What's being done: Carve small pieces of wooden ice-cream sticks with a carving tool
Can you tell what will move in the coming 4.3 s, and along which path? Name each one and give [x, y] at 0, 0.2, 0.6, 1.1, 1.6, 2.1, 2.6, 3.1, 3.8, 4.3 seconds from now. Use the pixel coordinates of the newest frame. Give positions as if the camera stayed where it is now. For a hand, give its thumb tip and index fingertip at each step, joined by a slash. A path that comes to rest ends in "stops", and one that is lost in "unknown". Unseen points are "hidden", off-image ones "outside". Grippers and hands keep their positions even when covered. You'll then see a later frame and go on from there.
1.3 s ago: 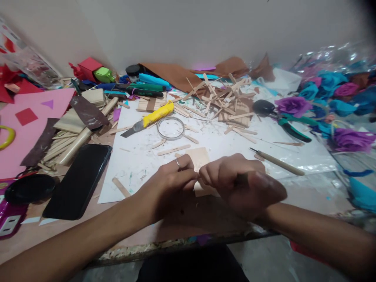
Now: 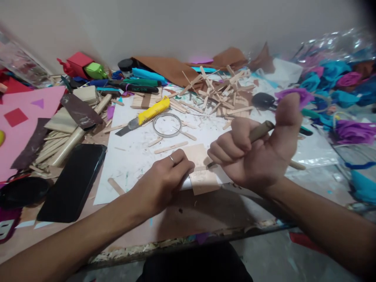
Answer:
wooden-handled carving tool: [246, 141] [246, 144] [243, 150] [244, 152] [243, 160] [236, 166] [231, 153] [233, 146] [232, 167] [225, 168]
left hand: [188, 173]/[192, 176] [190, 171]/[185, 182] [196, 180]/[194, 188] [197, 183]/[195, 190] [197, 181]/[195, 194] [196, 180]/[195, 193] [192, 183]/[193, 193] [195, 175]/[194, 177] [182, 186]/[193, 184] [184, 197]/[195, 186]
right hand: [312, 75]/[258, 151] [310, 74]/[258, 154] [303, 83]/[254, 164] [301, 90]/[261, 168] [265, 120]/[261, 169] [251, 138]/[256, 174] [265, 100]/[243, 165] [268, 84]/[241, 153] [270, 116]/[245, 178] [253, 123]/[239, 181]

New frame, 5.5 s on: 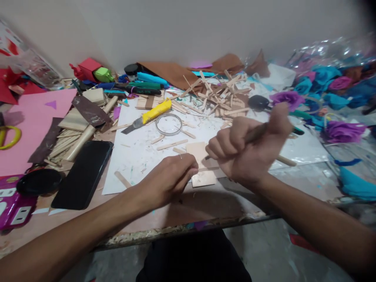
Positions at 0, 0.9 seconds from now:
wooden-handled carving tool: [242, 140] [226, 150]
left hand: [198, 171]/[194, 174] [193, 171]/[185, 183]
right hand: [294, 81]/[248, 148] [250, 110]/[240, 164]

